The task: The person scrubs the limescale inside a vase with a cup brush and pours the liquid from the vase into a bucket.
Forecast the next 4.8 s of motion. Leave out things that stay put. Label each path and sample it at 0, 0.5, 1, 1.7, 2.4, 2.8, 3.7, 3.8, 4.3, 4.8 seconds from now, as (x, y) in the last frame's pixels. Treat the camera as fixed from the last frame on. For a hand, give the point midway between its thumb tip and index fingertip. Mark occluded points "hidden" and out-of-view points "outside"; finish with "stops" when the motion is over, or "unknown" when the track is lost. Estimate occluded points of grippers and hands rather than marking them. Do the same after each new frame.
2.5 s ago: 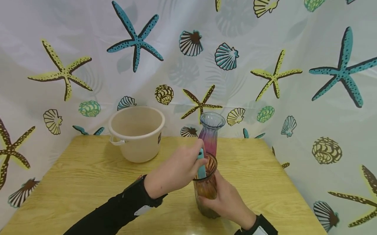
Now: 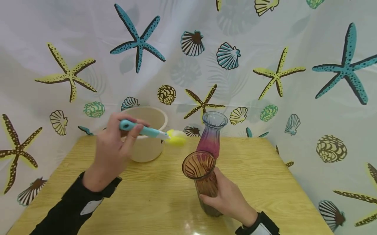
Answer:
sponge cup brush with blue handle: (157, 134) (164, 171) (174, 188) (173, 195) stops
brown ribbed glass vase: (206, 185) (207, 185) (207, 185) (206, 185) (191, 162) (181, 145) (168, 122) stops
left hand: (143, 123) (171, 169) (182, 205) (180, 224) (192, 168) (184, 149) (178, 134) (178, 133) (177, 130) (174, 128)
right hand: (203, 178) (204, 176) (205, 176) (203, 177) (188, 155) (177, 140) (166, 125) (166, 125) (161, 124) (162, 121)

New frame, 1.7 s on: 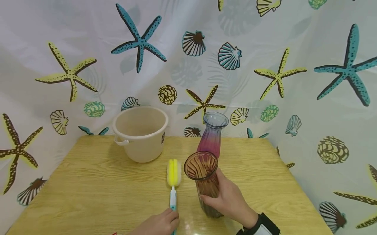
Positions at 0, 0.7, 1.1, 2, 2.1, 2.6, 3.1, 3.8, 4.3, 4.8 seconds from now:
brown ribbed glass vase: (207, 185) (192, 162) (182, 145) (169, 122) (169, 122) (167, 118) (167, 120) (178, 125) (184, 131) (182, 136)
left hand: (181, 225) (193, 169) (185, 150) (179, 134) (179, 134) (177, 131) (175, 128) (172, 127) (179, 134) (181, 139)
right hand: (204, 178) (189, 156) (178, 140) (167, 125) (167, 125) (161, 125) (162, 121) (176, 118) (184, 125) (183, 129)

